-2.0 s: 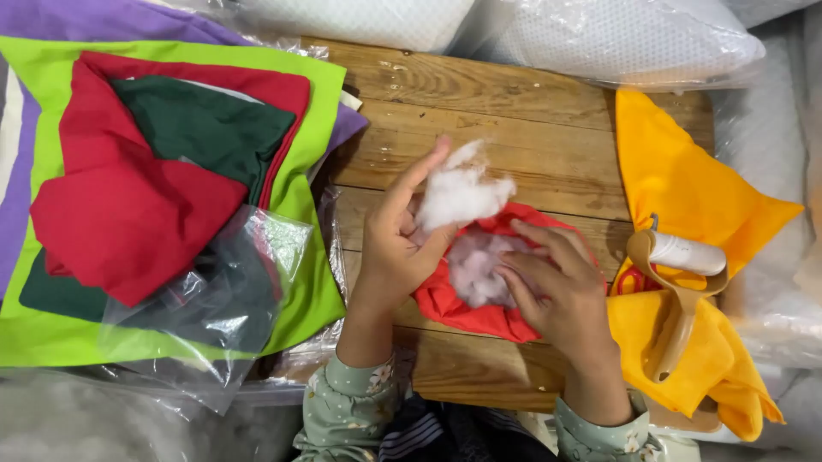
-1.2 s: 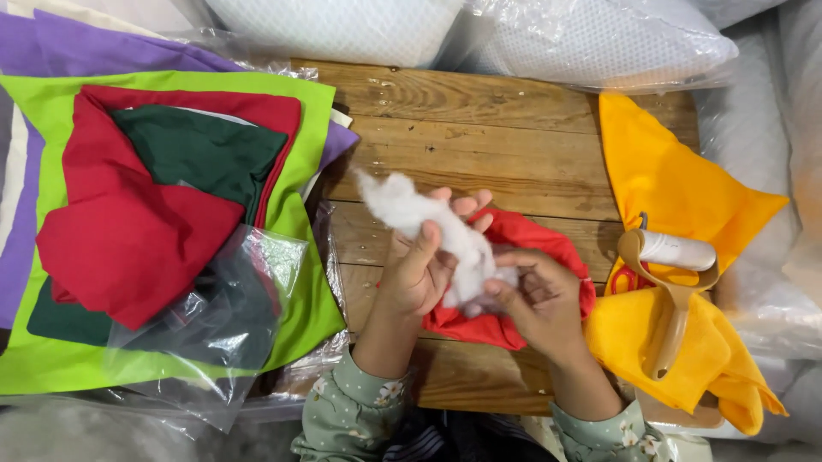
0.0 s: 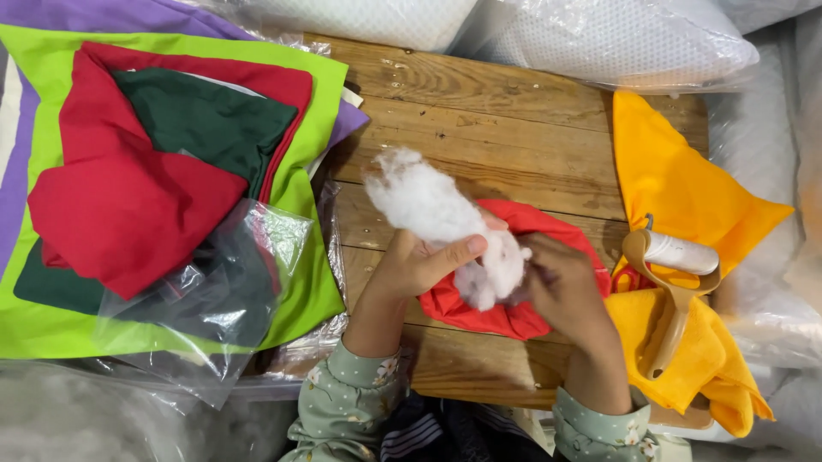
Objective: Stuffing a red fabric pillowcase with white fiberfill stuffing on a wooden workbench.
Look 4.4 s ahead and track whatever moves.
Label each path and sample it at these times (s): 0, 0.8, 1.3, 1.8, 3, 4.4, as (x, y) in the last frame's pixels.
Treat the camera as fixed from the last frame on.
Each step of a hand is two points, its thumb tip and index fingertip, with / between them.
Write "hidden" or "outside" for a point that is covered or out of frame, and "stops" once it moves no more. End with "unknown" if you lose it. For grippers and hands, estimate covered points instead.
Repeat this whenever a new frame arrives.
red fabric pillowcase: (511, 269) (511, 269) (503, 261) (488, 260) (496, 260) (496, 260)
clump of white fiberfill: (439, 216) (432, 227) (517, 336) (513, 329) (527, 258) (429, 241)
left hand: (496, 246)/(493, 227) (483, 231)/(473, 225) (498, 352)/(487, 330) (489, 345)/(472, 333) (527, 274)/(522, 246) (422, 237)/(412, 215)
right hand: (521, 264)/(504, 257) (559, 250)/(560, 248) (515, 281)/(545, 294) (483, 307)/(483, 303) (523, 265)/(556, 217) (663, 240)/(699, 235)

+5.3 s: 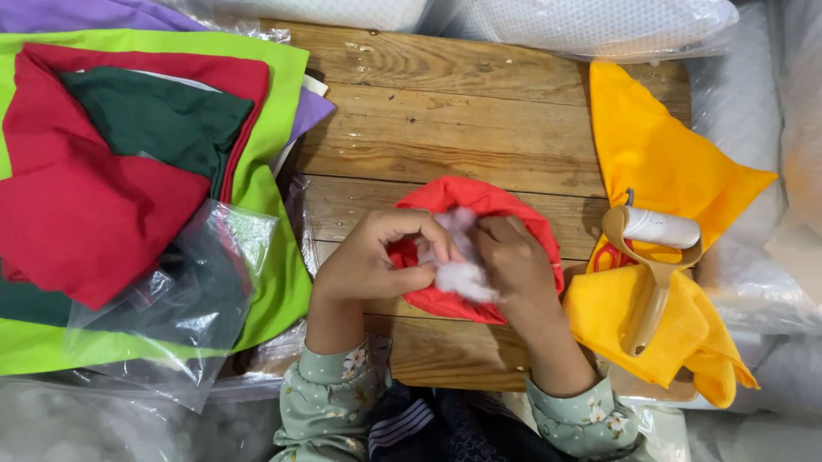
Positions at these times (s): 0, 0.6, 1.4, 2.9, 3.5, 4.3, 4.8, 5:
clump of white fiberfill: (460, 272) (471, 266) (457, 253) hidden hidden hidden hidden hidden
left hand: (442, 275)/(449, 264) (447, 257)/(453, 261) (442, 251)/(447, 227) (490, 276)/(492, 274) (460, 269)/(461, 256) (447, 258)/(446, 219) (449, 274)/(454, 243) (454, 244)/(459, 232)
right hand: (476, 244)/(470, 238) (514, 244)/(499, 226) (455, 276)/(452, 255) (571, 242)/(567, 234) (478, 270)/(472, 258) (493, 271)/(483, 275) (471, 279)/(466, 242) (483, 248)/(484, 238)

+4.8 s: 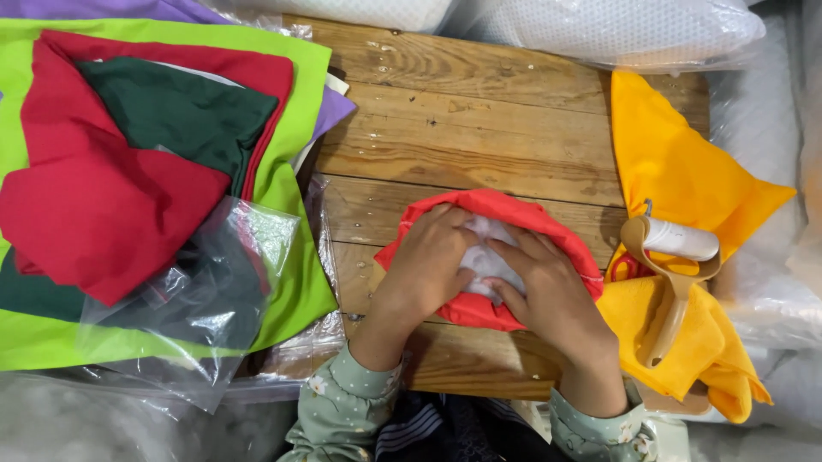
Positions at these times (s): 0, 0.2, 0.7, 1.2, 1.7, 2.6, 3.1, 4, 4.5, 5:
red fabric pillowcase: (491, 259) (499, 250) (506, 249) (512, 236) (491, 242) stops
clump of white fiberfill: hidden hidden hidden hidden hidden outside outside (315, 436) (503, 219) (501, 231)
left hand: (470, 278)/(476, 246) (486, 249)/(492, 237) (450, 226)/(469, 195) (366, 307)/(364, 301) outside outside outside outside (510, 229)/(503, 194) (473, 236)/(510, 184)
right hand: (496, 285)/(491, 246) (513, 254)/(515, 244) (497, 256)/(491, 251) (483, 258)/(492, 249) (301, 411)/(317, 409) outside outside (374, 333)/(383, 301) (538, 220)/(553, 209) (520, 261)/(532, 234)

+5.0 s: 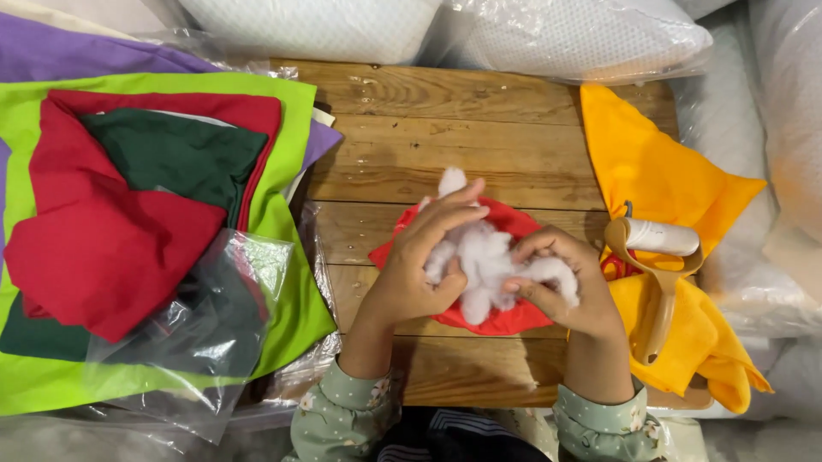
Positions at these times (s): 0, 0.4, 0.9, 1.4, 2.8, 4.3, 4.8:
left hand: (458, 264)/(486, 213) (484, 263)/(495, 248) (471, 264)/(484, 254) (473, 257)/(475, 247) (483, 267)/(492, 245) (501, 268)/(520, 254) (520, 270)/(529, 274)
right hand: (508, 283)/(517, 256) (518, 260)/(535, 230) (548, 251)/(573, 232) (560, 270)/(564, 262) (498, 264)/(486, 248) (533, 256)/(559, 265) (573, 253)/(582, 251)

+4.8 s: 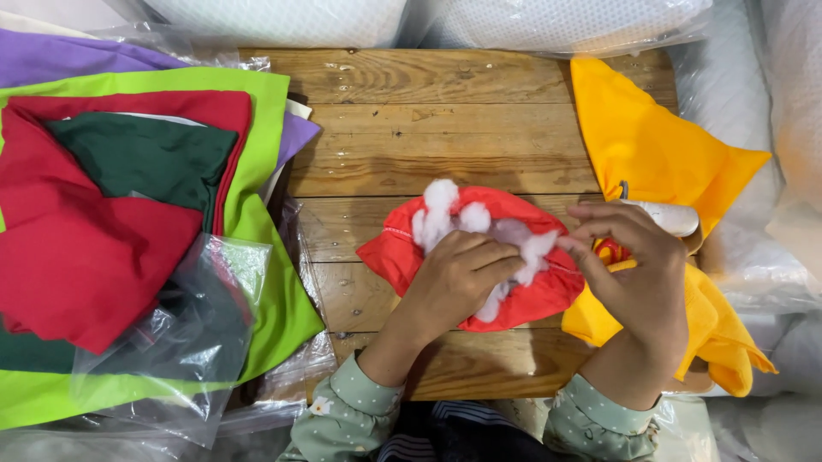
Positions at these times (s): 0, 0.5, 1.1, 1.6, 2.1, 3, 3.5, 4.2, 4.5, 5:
red fabric pillowcase: (473, 257) (477, 262) (488, 265) (479, 262) (479, 262) (479, 262) (495, 262) (487, 262) stops
clump of white fiberfill: (475, 246) (472, 242) (470, 257) (484, 264) (500, 258) (451, 249) (443, 251) (452, 261) (467, 259) (465, 256)
left hand: (508, 261)/(518, 264) (525, 285)/(537, 276) (472, 275)/(455, 221) (504, 340)/(496, 222) (519, 303)/(510, 224) (377, 237)/(394, 215) (410, 221)/(422, 226) (434, 244)/(452, 241) (436, 234)/(449, 220) (454, 247)/(463, 237)
right hand: (562, 240)/(572, 238) (566, 248)/(566, 237) (604, 222)/(621, 229) (512, 263)/(518, 257) (513, 256)/(521, 254) (582, 242)/(591, 239) (507, 257)/(495, 263) (501, 267)/(492, 250) (548, 250)/(532, 239) (521, 250)/(518, 255)

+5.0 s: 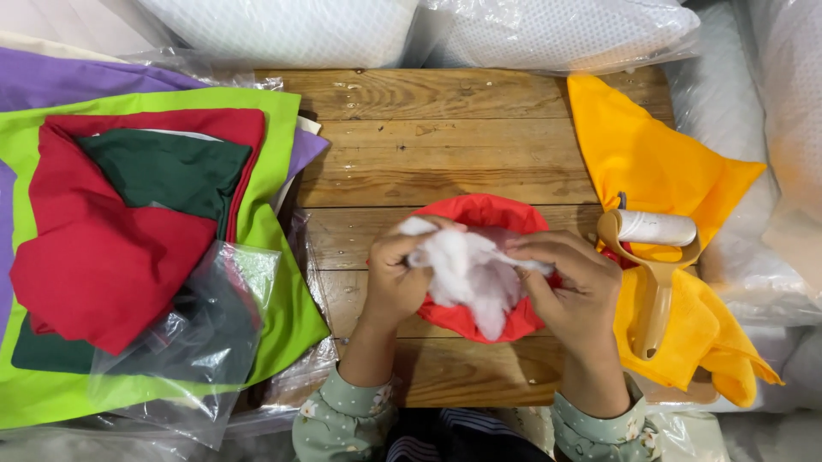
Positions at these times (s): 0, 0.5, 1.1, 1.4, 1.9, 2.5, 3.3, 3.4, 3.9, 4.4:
clump of white fiberfill: (460, 261) (348, 243) (424, 237) (457, 248) (453, 249) (439, 250) (481, 257) (477, 253) (455, 252) (449, 253)
left hand: (450, 253)/(459, 243) (333, 225)/(334, 207) (429, 211)/(444, 225) (476, 246)/(474, 240) (460, 234)/(466, 239) (404, 219)/(427, 227) (482, 256)/(477, 244) (471, 247)/(464, 228) (438, 258)/(466, 213) (442, 265)/(466, 204)
right hand: (513, 255)/(510, 259) (543, 244)/(542, 229) (476, 276)/(471, 261) (484, 290)/(508, 251) (508, 262)/(502, 258) (532, 242)/(536, 240) (494, 261)/(499, 247) (530, 243)/(556, 229) (508, 268)/(499, 281) (489, 267)/(478, 266)

